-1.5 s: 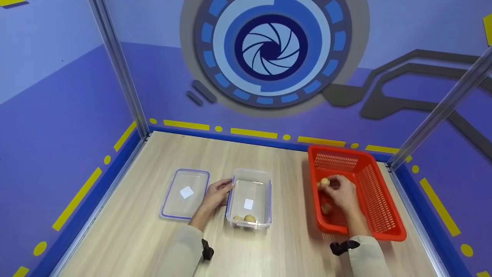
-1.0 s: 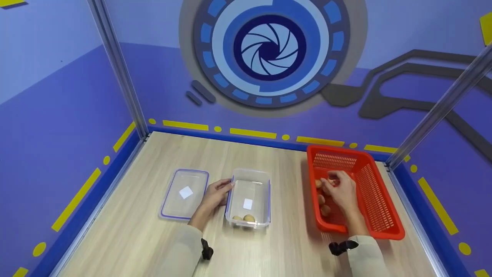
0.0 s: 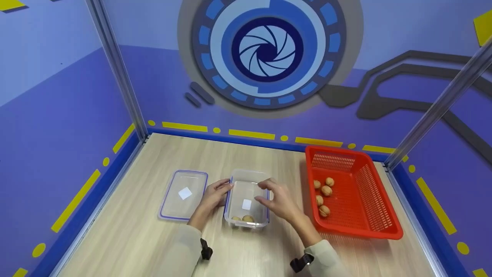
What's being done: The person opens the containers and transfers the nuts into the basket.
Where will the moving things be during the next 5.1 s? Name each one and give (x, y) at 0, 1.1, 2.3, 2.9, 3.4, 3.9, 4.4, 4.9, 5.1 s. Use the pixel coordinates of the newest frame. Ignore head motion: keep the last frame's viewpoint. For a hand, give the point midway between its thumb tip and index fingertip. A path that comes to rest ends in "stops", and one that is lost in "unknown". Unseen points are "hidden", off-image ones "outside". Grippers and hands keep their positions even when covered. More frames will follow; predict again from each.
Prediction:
small pale walnut: (236, 219) hidden (236, 217) (238, 211) (252, 199) (277, 186) (307, 178) (323, 177) (323, 178)
right hand: (259, 194) (237, 215) (239, 217) (240, 212) (254, 203) (279, 189) (309, 181) (326, 178) (325, 180)

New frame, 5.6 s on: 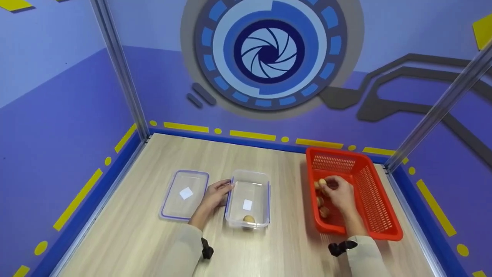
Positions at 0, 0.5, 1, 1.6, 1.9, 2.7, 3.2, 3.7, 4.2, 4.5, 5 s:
small pale walnut: (322, 182) (322, 184) (318, 192) stops
right hand: (324, 184) (324, 185) (324, 185) (308, 183) (286, 185) (250, 209) (248, 217) (250, 219) (250, 219) (250, 219) (248, 215)

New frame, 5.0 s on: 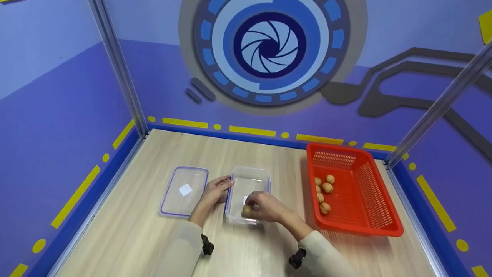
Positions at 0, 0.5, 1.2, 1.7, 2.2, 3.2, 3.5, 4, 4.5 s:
large tan walnut: (247, 210) (251, 202) (286, 177) (315, 173) (330, 180) (330, 188) (330, 187) (329, 188) (330, 193)
right hand: (249, 212) (254, 205) (288, 179) (318, 175) (332, 182) (332, 189) stops

